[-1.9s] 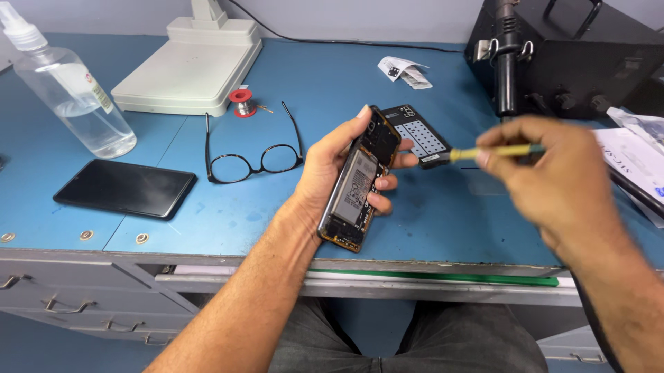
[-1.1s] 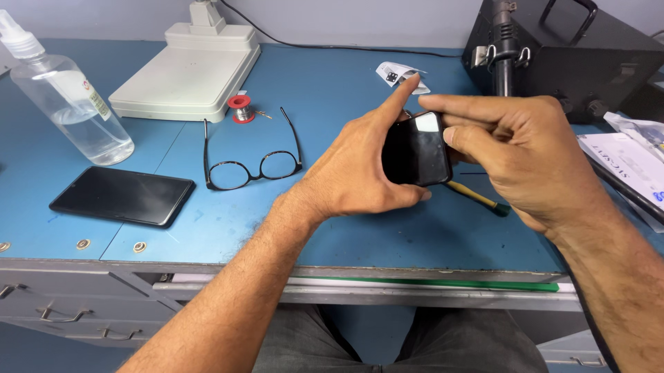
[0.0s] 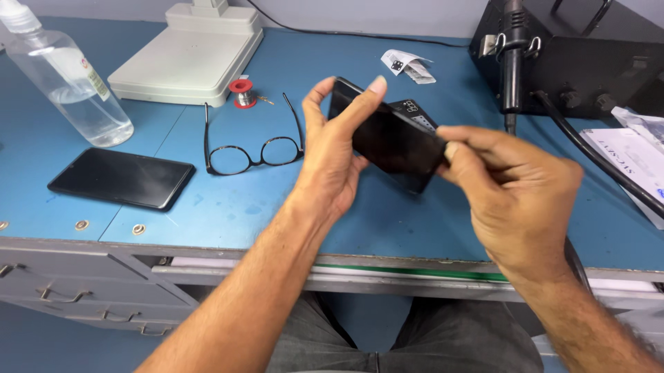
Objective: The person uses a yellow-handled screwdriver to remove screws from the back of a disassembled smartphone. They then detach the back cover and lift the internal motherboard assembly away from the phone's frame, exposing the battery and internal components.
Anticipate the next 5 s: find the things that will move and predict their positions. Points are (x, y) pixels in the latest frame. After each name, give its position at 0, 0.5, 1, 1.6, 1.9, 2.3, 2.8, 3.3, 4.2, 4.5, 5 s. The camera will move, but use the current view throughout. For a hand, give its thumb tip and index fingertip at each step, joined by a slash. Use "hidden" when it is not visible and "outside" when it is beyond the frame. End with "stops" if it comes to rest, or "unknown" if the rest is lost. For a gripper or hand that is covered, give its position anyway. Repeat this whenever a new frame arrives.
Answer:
opened smartphone: (389, 137) (365, 146) (369, 147) (369, 147) (370, 145) (373, 135) (351, 135) (362, 134) (371, 135) (363, 129) (357, 123)
left hand: (377, 96)/(336, 82) (381, 113)/(345, 82) (382, 111)/(345, 83) (384, 112)/(347, 82) (387, 113)/(348, 81) (395, 113)/(339, 75) (372, 108)/(322, 67) (360, 85)/(342, 92) (360, 84)/(348, 95) (358, 81)/(334, 79) (361, 91)/(325, 58)
right hand: (458, 147)/(448, 134) (420, 176)/(413, 168) (409, 152)/(399, 153) (417, 158)/(412, 164) (414, 157)/(408, 162) (410, 165)/(419, 167) (425, 157)/(424, 162) (426, 140)/(410, 128) (432, 114)/(418, 103) (418, 127)/(412, 121) (406, 152)/(400, 149)

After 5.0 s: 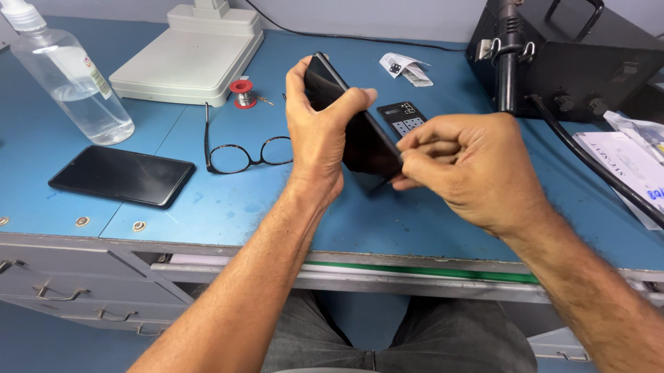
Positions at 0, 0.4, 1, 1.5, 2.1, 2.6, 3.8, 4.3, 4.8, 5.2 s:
opened smartphone: (355, 124) (346, 135) (355, 124) (360, 122) (354, 140) (347, 141) (345, 142) (341, 143) (346, 139) (342, 152)
yellow-handled screwdriver: hidden (447, 176) (454, 186) (445, 188) (442, 195) (408, 196) (397, 189) (480, 164) (460, 149) (424, 165)
black phone inner frame: hidden (353, 161) (358, 164) (361, 168) (369, 177) (367, 171) (367, 177) (365, 172) (368, 173) (361, 186)
left hand: (359, 93)/(324, 61) (318, 102)/(339, 68) (327, 91)/(357, 41) (336, 87)/(372, 30) (348, 121)/(351, 66) (341, 120)/(335, 80) (336, 116)/(334, 79) (328, 127)/(324, 79) (332, 122)/(334, 66) (332, 133)/(338, 83)
right hand: (403, 153)/(397, 151) (449, 182)/(474, 165) (431, 192)/(428, 173) (421, 197)/(416, 182) (420, 199)/(422, 186) (375, 208)/(383, 193) (375, 207)/(388, 214) (466, 168)/(470, 176) (461, 138)/(446, 134) (415, 168)/(429, 124)

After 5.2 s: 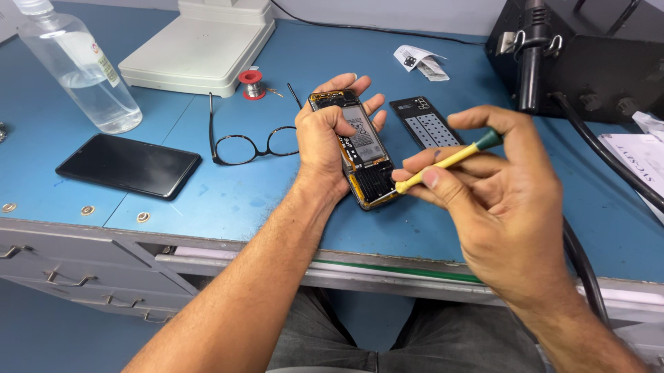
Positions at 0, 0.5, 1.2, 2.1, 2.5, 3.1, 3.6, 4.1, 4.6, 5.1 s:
yellow-handled screwdriver: (444, 164) (441, 179) (454, 188) (444, 189) (442, 186) (434, 182) (443, 179) (443, 182) (436, 179) (442, 181)
right hand: (434, 167)/(452, 121) (427, 178)/(452, 151) (445, 179)/(467, 172) (427, 193)/(440, 177) (410, 185)/(419, 183) (418, 184)/(425, 195) (423, 179)/(427, 177) (426, 181)/(431, 184) (419, 190)/(423, 183) (424, 188)/(429, 186)

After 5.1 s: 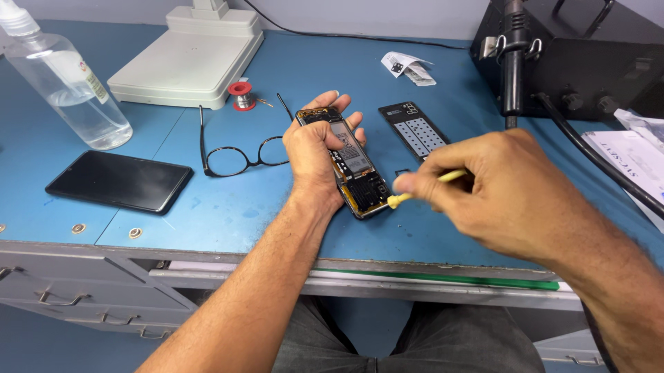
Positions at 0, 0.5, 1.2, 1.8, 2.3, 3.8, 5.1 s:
opened smartphone: (344, 161) (345, 161) (346, 162) (354, 167) (362, 161) (369, 148) (380, 144)
yellow-handled screwdriver: (427, 185) (422, 187) (417, 194) (481, 186) (480, 195) stops
left hand: (334, 141)/(334, 92) (334, 142)/(335, 93) (336, 141)/(338, 93) (344, 114)/(337, 95) (352, 116)/(345, 118) (348, 86)/(315, 103) (340, 76)/(351, 77)
right hand: (411, 192)/(416, 191) (397, 194)/(401, 186) (419, 189)/(429, 185) (460, 182)/(463, 165) (397, 193)/(383, 168) (417, 160)/(400, 143) (359, 64)/(350, 63)

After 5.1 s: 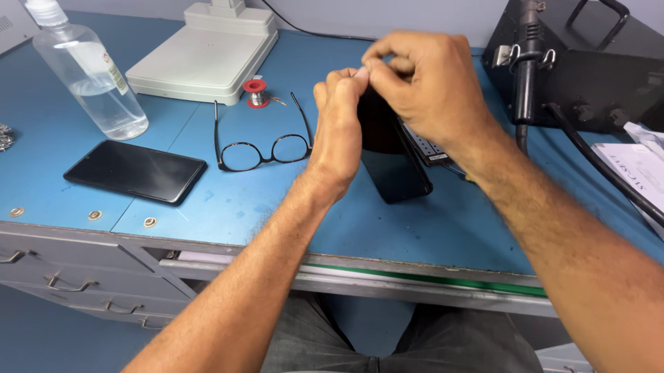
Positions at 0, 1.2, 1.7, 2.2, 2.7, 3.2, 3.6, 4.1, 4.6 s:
opened smartphone: (392, 145) (388, 122) (424, 158) (381, 149) (382, 146) (367, 139) (359, 137) (359, 123) (359, 115)
black phone inner frame: hidden hidden (430, 176) (369, 114) (365, 113) (338, 108) (334, 110) (352, 109) (357, 104)
left hand: (357, 77)/(367, 78) (416, 137)/(373, 26) (440, 165)/(400, 84) (319, 104)/(382, 101) (336, 117)/(356, 93) (312, 108)/(339, 95) (317, 98)/(323, 89) (360, 93)/(339, 72) (364, 92)/(344, 69)
right hand: (377, 66)/(368, 65) (441, 60)/(425, 86) (439, 142)/(426, 137) (369, 178)/(402, 125) (375, 183)/(415, 117) (367, 194)/(406, 144) (373, 181)/(383, 161) (376, 138)/(381, 163) (377, 145)/(385, 157)

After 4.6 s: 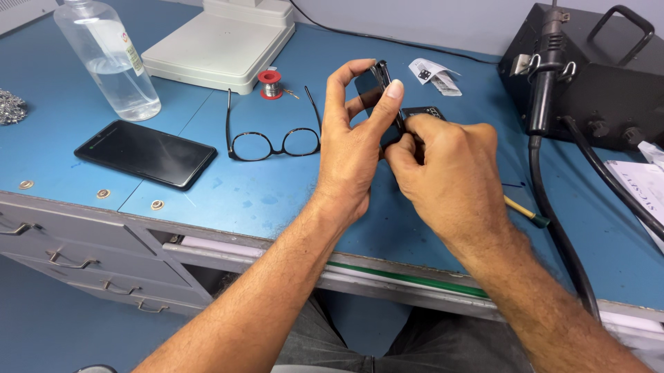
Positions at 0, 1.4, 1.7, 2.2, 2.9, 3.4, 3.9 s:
opened smartphone: (384, 112) (376, 143) (391, 142) (401, 143) (402, 135) (398, 144) (403, 153)
black phone inner frame: (392, 98) (440, 116) stops
left hand: (393, 88)/(371, 64) (327, 97)/(381, 99) (345, 93)/(396, 106) (416, 132)/(416, 111) (428, 93)/(420, 93) (426, 87)/(413, 88) (411, 147)/(409, 124)
right hand: (400, 144)/(406, 156) (429, 131)/(417, 144) (420, 164)/(406, 157) (429, 174)/(419, 160) (427, 180)/(421, 158) (426, 184)/(423, 158) (431, 183)/(417, 171)

